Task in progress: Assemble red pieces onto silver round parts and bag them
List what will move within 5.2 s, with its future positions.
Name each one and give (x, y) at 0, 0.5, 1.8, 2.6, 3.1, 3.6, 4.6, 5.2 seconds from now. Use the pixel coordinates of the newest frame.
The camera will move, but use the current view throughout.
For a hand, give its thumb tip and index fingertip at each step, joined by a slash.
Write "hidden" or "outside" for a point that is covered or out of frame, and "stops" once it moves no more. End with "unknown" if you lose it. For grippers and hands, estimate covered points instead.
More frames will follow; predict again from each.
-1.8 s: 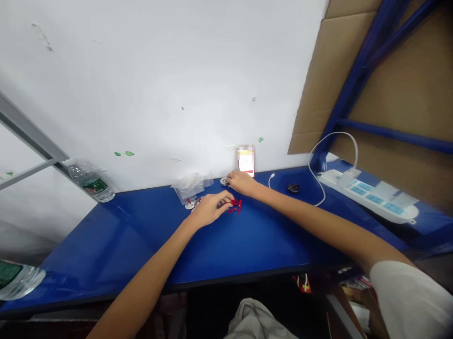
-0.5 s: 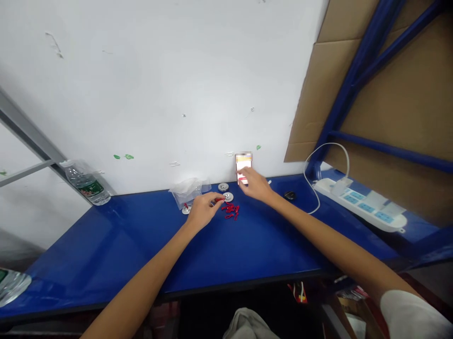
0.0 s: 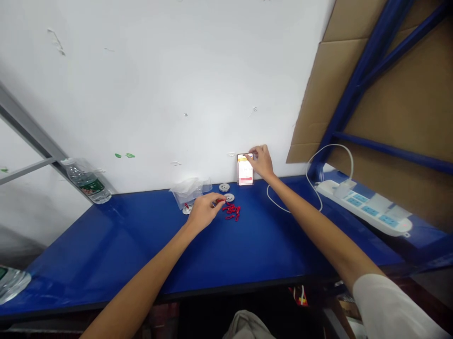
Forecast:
right hand: (248, 156)/(249, 154) (250, 156)/(249, 154) (248, 164)/(250, 153) (229, 200)/(228, 194) (230, 195)/(231, 195) (225, 200)/(224, 197) (227, 204)/(225, 199) (228, 200)/(227, 199)

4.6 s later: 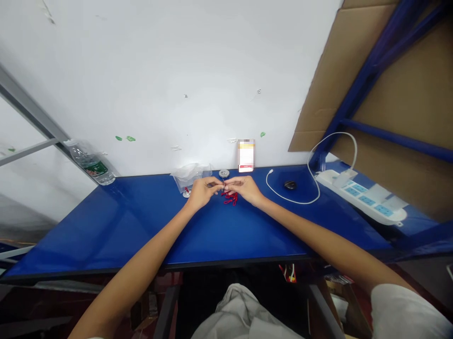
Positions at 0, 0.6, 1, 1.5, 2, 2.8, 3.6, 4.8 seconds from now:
silver round part: (224, 186) (223, 185) (225, 184) (222, 183) (207, 176) (201, 192) hidden hidden
small red piece: (224, 185) (223, 183) (225, 181) (224, 182) (211, 174) (202, 191) hidden hidden
left hand: (225, 185)/(223, 187) (225, 184)/(221, 183) (227, 187)/(225, 179) (224, 190)/(224, 176) (214, 180)/(211, 167) (204, 185)/(205, 188) (223, 194)/(225, 195) (227, 191)/(230, 190)
right hand: (224, 188)/(223, 183) (225, 184)/(225, 184) (227, 185)/(229, 183) (229, 184)/(230, 182) (230, 178)/(231, 179) (234, 186)/(231, 186) (231, 190)/(230, 191) (226, 188)/(225, 183)

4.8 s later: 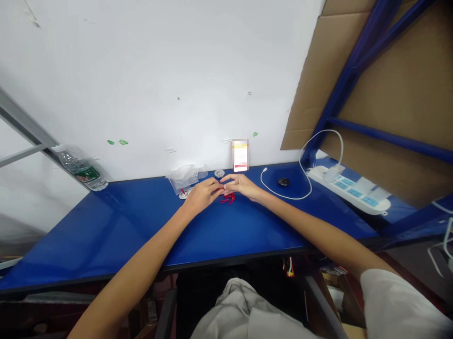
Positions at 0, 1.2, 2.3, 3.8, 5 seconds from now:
silver round part: hidden (219, 174) (223, 182) (223, 184) (219, 187)
small red piece: (224, 186) (209, 177) (219, 185) stops
left hand: (223, 191)/(226, 189) (212, 179)/(212, 179) (221, 186)/(223, 186) (223, 187)/(226, 185) (221, 193)/(220, 191)
right hand: (222, 188)/(221, 183) (224, 174)/(221, 175) (230, 188)/(225, 189) (229, 188)/(225, 191) (227, 183)/(227, 185)

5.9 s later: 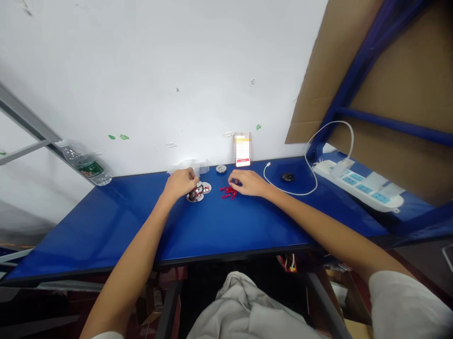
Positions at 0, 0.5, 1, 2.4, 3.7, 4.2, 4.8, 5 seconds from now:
silver round part: (221, 169) (221, 169) (221, 169) (220, 170) (226, 179) (224, 182) stops
small red piece: hidden (224, 190) (222, 182) (215, 179) (224, 182) (223, 184) stops
left hand: (196, 179)/(194, 181) (215, 184)/(215, 187) (221, 187)/(224, 180) (216, 178)/(218, 179) (223, 181)/(225, 184) (221, 184)/(222, 186) (220, 187)/(221, 191) (221, 188)/(224, 190)
right hand: (234, 185)/(231, 185) (225, 192)/(224, 191) (223, 184)/(222, 184) (226, 173)/(222, 171) (233, 182)/(225, 185) (231, 186)/(226, 188) (228, 191)/(225, 193) (229, 189)/(225, 193)

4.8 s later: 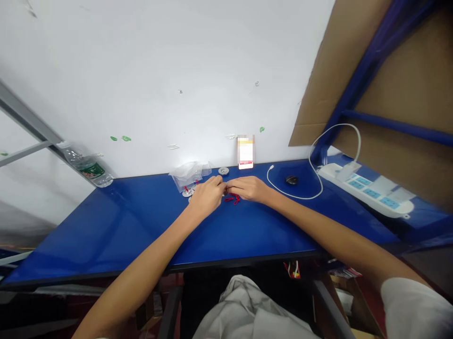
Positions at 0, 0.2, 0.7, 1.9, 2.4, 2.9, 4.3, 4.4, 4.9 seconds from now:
silver round part: (226, 187) (225, 187) (224, 182) (218, 178) (195, 185) hidden hidden hidden hidden
silver round part: (224, 170) (224, 170) (224, 170) (224, 170) (224, 170) (224, 170) (225, 181) (224, 181) (226, 178)
small red piece: (225, 189) (225, 189) (224, 182) (218, 178) (195, 184) hidden hidden hidden hidden
left hand: (222, 189)/(223, 193) (223, 190)/(226, 193) (216, 174)/(217, 169) (215, 180)/(214, 183) (194, 181)/(189, 188) (192, 169)/(190, 180) (223, 186)/(226, 182) stops
right hand: (230, 193)/(227, 195) (231, 192)/(228, 195) (234, 183)/(229, 186) (223, 185)/(230, 185) (235, 183)/(235, 184) (230, 176)/(225, 173) (228, 181)/(226, 182) (229, 181)/(226, 182) (226, 178)/(228, 184)

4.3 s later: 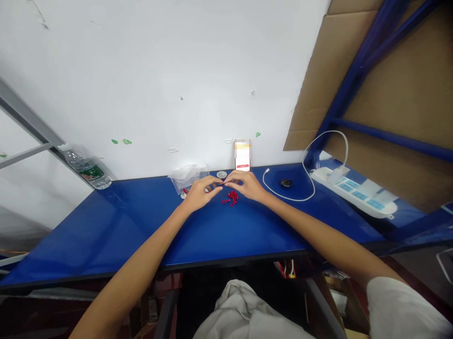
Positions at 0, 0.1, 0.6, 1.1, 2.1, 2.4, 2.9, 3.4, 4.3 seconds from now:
silver round part: (223, 184) (222, 183) (224, 180) (232, 172) (224, 187) (226, 188) (226, 184) stops
small red piece: hidden hidden hidden (229, 199) (223, 183) (224, 184) (220, 184) stops
left hand: (222, 188)/(224, 184) (222, 187)/(224, 185) (221, 188)/(225, 183) (227, 201)/(229, 202) (222, 184)/(224, 183) (223, 187)/(225, 185) (222, 185)/(223, 184) (221, 184)/(223, 183) (221, 187)/(223, 187)
right hand: (226, 184)/(224, 185) (227, 183)/(224, 184) (224, 180)/(226, 186) (234, 174)/(236, 178) (226, 186)/(227, 189) (226, 187)/(227, 190) (225, 182)/(229, 187) (224, 184)/(227, 188) (223, 188)/(226, 191)

